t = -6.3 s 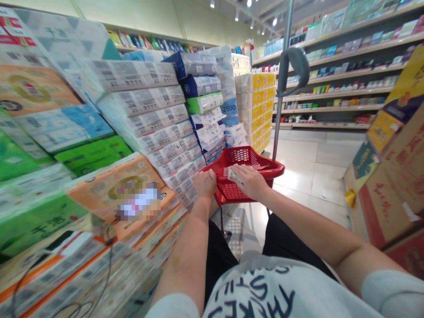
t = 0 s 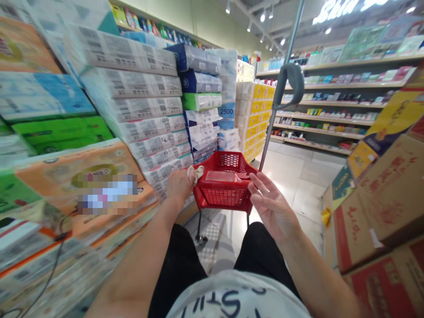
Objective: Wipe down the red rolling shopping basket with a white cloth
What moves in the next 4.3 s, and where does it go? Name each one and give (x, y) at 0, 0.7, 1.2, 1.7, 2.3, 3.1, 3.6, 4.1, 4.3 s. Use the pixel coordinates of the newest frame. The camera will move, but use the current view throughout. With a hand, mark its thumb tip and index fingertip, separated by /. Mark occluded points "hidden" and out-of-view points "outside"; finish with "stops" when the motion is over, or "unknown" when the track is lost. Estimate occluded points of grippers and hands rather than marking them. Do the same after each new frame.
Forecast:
white cloth: (195, 174) (212, 174) (221, 179) (190, 171) (224, 180) (222, 178) stops
left hand: (193, 172)/(191, 177) (214, 173)/(215, 170) (216, 179)/(219, 171) (193, 174)/(194, 174) (224, 178)/(226, 171) (204, 176)/(206, 172) stops
right hand: (256, 198)/(262, 177) (234, 176)/(238, 181) (236, 179)/(238, 184) (236, 178)/(238, 183) (236, 176)/(236, 172) (223, 176)/(219, 168) (219, 179)/(219, 169) (220, 179)/(216, 173) (222, 176)/(219, 172)

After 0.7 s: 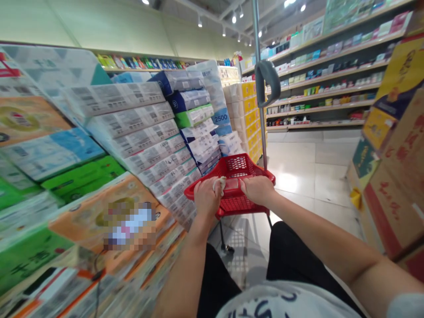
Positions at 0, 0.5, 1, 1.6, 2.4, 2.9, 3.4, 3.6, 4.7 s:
white cloth: (219, 185) (229, 188) (197, 187) (232, 188) (229, 187) (226, 186) (226, 186) (229, 186) (241, 184)
left hand: (220, 184)/(221, 180) (224, 189)/(225, 180) (200, 189)/(202, 188) (231, 186)/(232, 178) (212, 188)/(214, 183) stops
right hand: (242, 181)/(247, 185) (244, 184)/(247, 188) (244, 183)/(248, 188) (243, 181)/(242, 177) (230, 184)/(225, 178) (227, 189)/(224, 179) (227, 189)/(223, 183) (229, 185)/(226, 181) (242, 185)/(242, 177)

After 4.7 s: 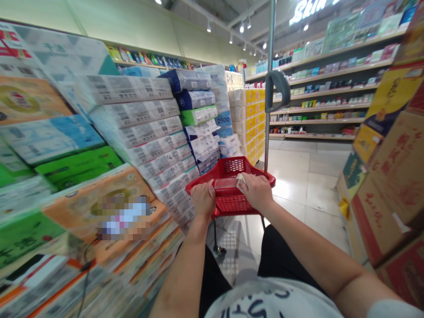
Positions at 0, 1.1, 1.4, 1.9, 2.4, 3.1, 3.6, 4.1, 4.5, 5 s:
white cloth: (241, 183) (248, 190) (241, 184) (235, 191) (231, 188) (220, 195) (214, 196) (222, 194) (238, 183) (243, 182)
left hand: (212, 186)/(213, 181) (209, 187)/(211, 182) (208, 186)/(211, 182) (203, 189)/(207, 184) (204, 189)/(207, 184) (206, 190)/(209, 185) (207, 189)/(209, 185) (211, 188)/(212, 183) stops
right hand: (241, 184)/(242, 176) (252, 192)/(248, 184) (243, 180)/(246, 181) (237, 191)/(235, 183) (232, 189)/(229, 180) (224, 202)/(217, 191) (220, 204)/(212, 194) (226, 197)/(223, 183) (239, 182)/(238, 171) (243, 179)/(248, 182)

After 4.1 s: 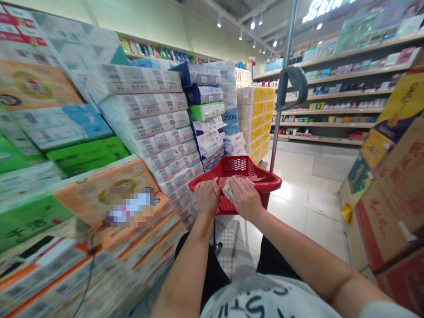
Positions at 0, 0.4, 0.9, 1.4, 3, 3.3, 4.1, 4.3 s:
white cloth: (228, 190) (243, 180) (249, 179) (262, 179) hidden (279, 191) (275, 186) (269, 189)
right hand: (231, 193)/(229, 179) (245, 179)/(245, 168) (249, 176)/(253, 180) (263, 177)/(261, 173) unknown

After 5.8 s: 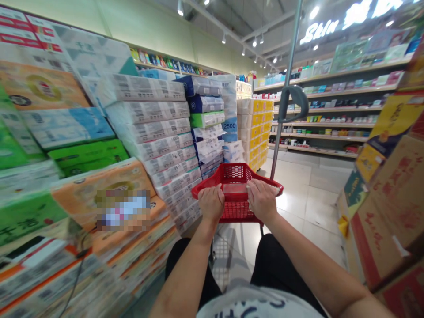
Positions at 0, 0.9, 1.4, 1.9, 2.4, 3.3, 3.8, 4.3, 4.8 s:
red rolling shopping basket: (237, 191) (240, 190) (243, 190) (244, 191) (244, 190) (248, 190) (245, 191) (244, 190) (242, 193)
white cloth: (250, 191) (233, 187) (231, 190) (228, 189) (226, 191) (230, 195) (224, 191) stops
left hand: (221, 191)/(221, 185) (229, 188)/(227, 183) (230, 189)/(229, 183) (226, 191)/(226, 180) (213, 188)/(214, 191) (233, 196)/(231, 181) (224, 189)/(226, 183) (224, 180)/(218, 191) (224, 180)/(219, 192)
right hand: (251, 192)/(248, 185) (238, 192)/(234, 182) (233, 191)/(230, 182) (230, 194)/(226, 185) (227, 197)/(221, 189) (230, 202)/(228, 178) (262, 196)/(260, 189) (256, 197)/(255, 188) (257, 199)/(255, 189)

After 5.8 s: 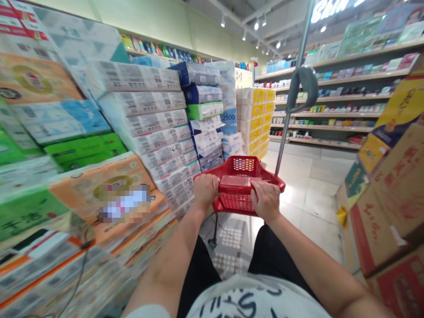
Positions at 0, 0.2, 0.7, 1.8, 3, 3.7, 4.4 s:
red rolling shopping basket: (240, 184) (240, 184) (241, 184) (240, 182) (256, 184) (255, 184) (259, 180)
white cloth: (217, 183) (218, 183) (217, 184) (221, 185) (222, 190) (223, 190) (240, 190)
left hand: (218, 176)/(217, 180) (218, 177)/(215, 183) (219, 176)/(215, 185) (218, 177)/(224, 175) (225, 183)/(228, 189) (223, 185)/(227, 188) (235, 175)/(237, 163)
right hand: (254, 191)/(251, 181) (254, 191)/(252, 182) (254, 192)/(253, 183) (241, 194)/(248, 196) (228, 204)/(223, 197) (228, 197)/(223, 189) (237, 191)/(234, 180)

